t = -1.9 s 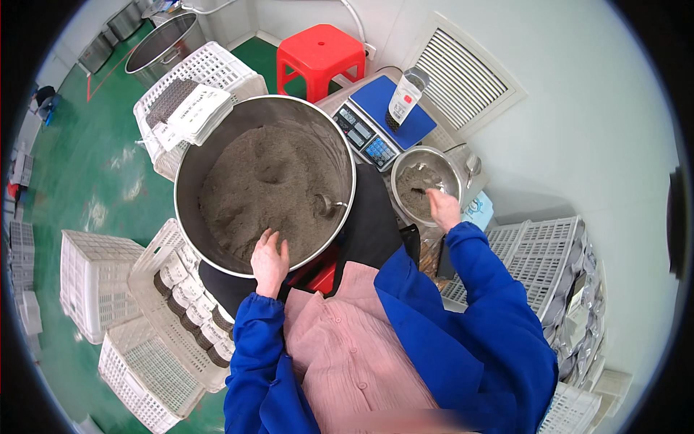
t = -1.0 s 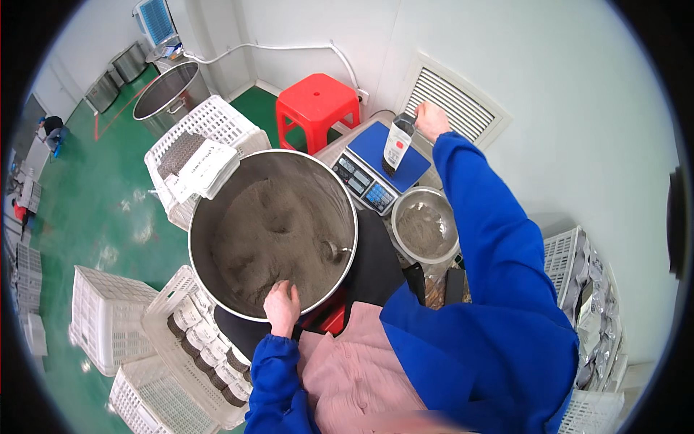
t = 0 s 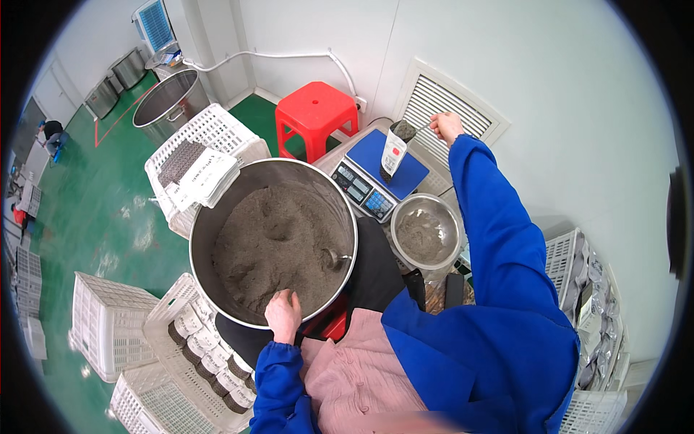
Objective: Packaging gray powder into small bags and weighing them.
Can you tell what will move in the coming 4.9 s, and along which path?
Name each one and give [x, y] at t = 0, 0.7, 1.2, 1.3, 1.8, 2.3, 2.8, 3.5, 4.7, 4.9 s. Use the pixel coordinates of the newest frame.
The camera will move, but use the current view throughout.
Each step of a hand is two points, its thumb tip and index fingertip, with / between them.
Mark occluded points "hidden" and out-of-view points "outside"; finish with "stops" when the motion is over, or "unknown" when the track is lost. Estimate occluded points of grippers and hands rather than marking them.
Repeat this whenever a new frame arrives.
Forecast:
small metal spoon: [418, 129] [433, 127] [444, 218] [441, 221] [424, 242] [424, 249] [425, 260] [425, 260] hidden hidden
white and brown printed pouch: [396, 150] [396, 150] [396, 150] [396, 150] [396, 150] [394, 151] [409, 211] [393, 247] [397, 268] [392, 277]
left hand: [294, 294]/[290, 293] [294, 292]/[290, 292] [294, 295]/[289, 293] [296, 299]/[292, 299] [282, 291]/[278, 281] [293, 292]/[290, 298] [321, 270]/[314, 252] [375, 245]/[376, 243] [365, 272]/[372, 263] [377, 277]/[386, 269]
right hand: [438, 116]/[430, 117] [461, 119]/[452, 117] [454, 199]/[452, 199] [447, 208]/[446, 207] [434, 252]/[427, 244] [395, 150]/[405, 153] [434, 211]/[433, 208] [442, 245]/[412, 218] [429, 259]/[419, 247] [401, 275]/[394, 265]

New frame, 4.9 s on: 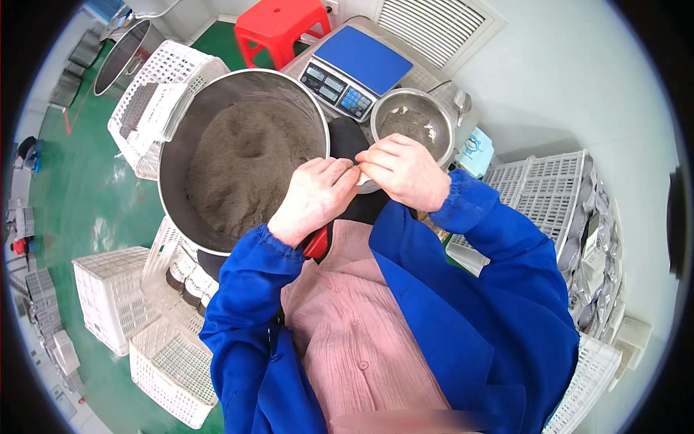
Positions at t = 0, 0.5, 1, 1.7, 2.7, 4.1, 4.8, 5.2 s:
white and brown printed pouch: [367, 181] [364, 175] [229, 245] [207, 300] [223, 279] hidden hidden hidden
white and brown printed pouch: [158, 111] [158, 111] [158, 111] [158, 111] [158, 111] [151, 112] [175, 126] [285, 186]
left hand: [349, 182]/[358, 171] [334, 184]/[340, 173] [223, 273]/[215, 277] [208, 298]/[208, 301] [220, 282]/[204, 295] [168, 114]/[167, 113] [190, 158]/[190, 148] [277, 218]/[271, 201]
right hand: [378, 178]/[368, 166] [405, 170]/[398, 163] [255, 213]/[238, 216] [283, 213]/[282, 212] [287, 226]/[290, 228] [269, 228]/[279, 228] [264, 220]/[270, 222] [284, 185]/[286, 199]

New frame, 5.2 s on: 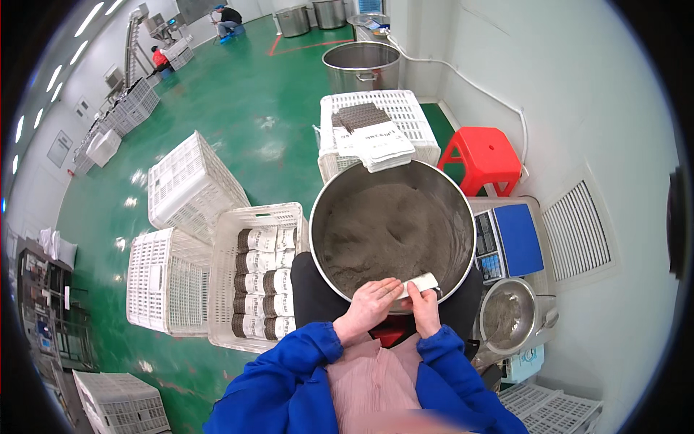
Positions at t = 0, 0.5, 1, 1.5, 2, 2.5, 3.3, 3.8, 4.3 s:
white and brown printed pouch: [418, 285] [415, 287] [408, 292] [406, 290] [411, 286] [414, 260] [404, 254] [416, 251] [427, 300]
left hand: [390, 299]/[401, 286] [391, 301]/[395, 283] [388, 314]/[394, 284] [391, 298]/[396, 296] [398, 292]/[391, 297] [392, 287]/[398, 270] [399, 277]/[402, 276] [407, 288]/[399, 290] [426, 353]/[420, 350]
right hand: [411, 282]/[402, 291] [394, 292]/[399, 304] [393, 295]/[398, 308] [394, 295]/[397, 306] [406, 295]/[409, 304] [424, 286]/[425, 271] [410, 301]/[407, 283] [418, 279]/[412, 271] [428, 311]/[420, 293]

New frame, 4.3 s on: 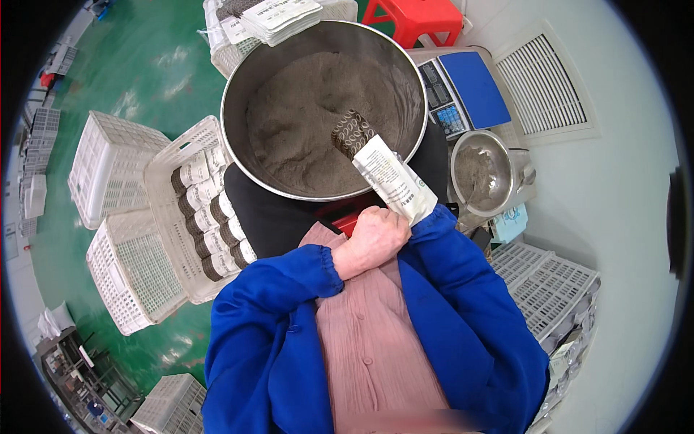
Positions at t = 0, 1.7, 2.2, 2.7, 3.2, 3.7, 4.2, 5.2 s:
white and brown printed pouch: [384, 169] [350, 155] [303, 109] [309, 95] [303, 88] [311, 95] [313, 115] [319, 90]
large metal scoop: [384, 154] [384, 154] [384, 154] [383, 156] [382, 130] [363, 143] [337, 107] [340, 96]
left hand: [401, 232]/[394, 231] [338, 169]/[338, 149] [302, 124]/[303, 126] [300, 105]/[299, 107] [289, 104]/[292, 105] [299, 112]/[301, 115] [328, 132]/[327, 132] [319, 113]/[320, 116]
right hand: [389, 182]/[373, 162] [364, 157]/[361, 152] [371, 120]/[375, 103] [393, 154]/[397, 153] [397, 122]/[401, 119] [381, 140]/[383, 137] [362, 97]/[370, 92] [361, 153]/[361, 147]

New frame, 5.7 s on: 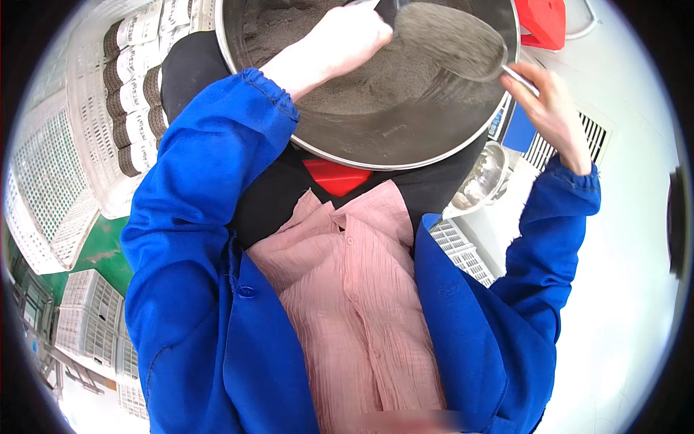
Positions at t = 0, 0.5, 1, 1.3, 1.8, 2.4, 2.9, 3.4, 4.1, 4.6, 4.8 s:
small metal spoon: hidden hidden hidden hidden hidden [465, 198] [465, 198] [465, 186] [528, 217] [587, 171] [578, 154]
white and brown printed pouch: [380, 11] [396, 25] [397, 27] [391, 66] [418, 120] [575, 178] [581, 185] stops
large metal scoop: [458, 43] [488, 49] [387, 86] stops
left hand: [375, 38]/[376, 37] [376, 46]/[378, 44] [380, 50]/[381, 48] [372, 77]/[371, 74] [372, 118]/[375, 116] [361, 108]/[359, 99] [353, 117]/[359, 99] [357, 113]/[355, 98] [351, 111]/[353, 97] [359, 111]/[355, 102] [361, 110]/[353, 105]
right hand: [502, 82]/[503, 74] [527, 79]/[534, 86] [398, 55]/[403, 50] [422, 37]/[396, 41] [432, 111]/[428, 101] [575, 167]/[574, 163] [520, 176]/[539, 173] [441, 187]/[458, 175] [522, 207]/[521, 204] [587, 153]/[578, 147] [570, 140]/[562, 132]

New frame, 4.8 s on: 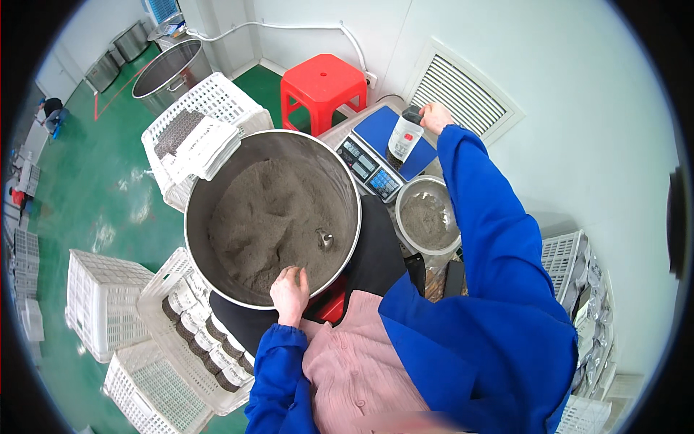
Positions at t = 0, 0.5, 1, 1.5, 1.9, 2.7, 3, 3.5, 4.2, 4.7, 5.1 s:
small metal spoon: [419, 113] [424, 115] [429, 111] [451, 119] [447, 208] [435, 241] [435, 241] [435, 241] [435, 241] hidden hidden
white and brown printed pouch: [404, 138] [404, 138] [404, 138] [404, 138] [404, 138] [405, 133] [404, 148] [407, 266] [422, 259] [416, 268] [411, 274]
left hand: [301, 270]/[298, 270] [300, 270]/[297, 273] [301, 269]/[299, 271] [301, 269]/[298, 271] [303, 273]/[299, 273] [296, 271]/[294, 266] [298, 270]/[296, 265] [368, 253]/[381, 238] [382, 254]/[380, 255] [381, 262]/[380, 250] [373, 264]/[375, 257]
right hand: [425, 108]/[420, 114] [442, 102]/[434, 104] [456, 99]/[447, 98] [483, 110]/[474, 109] [465, 186]/[460, 184] [397, 138]/[412, 144] [418, 147]/[423, 148] [426, 251]/[425, 249] [443, 255]/[430, 219] [425, 254]/[426, 241] [433, 252]/[422, 239]

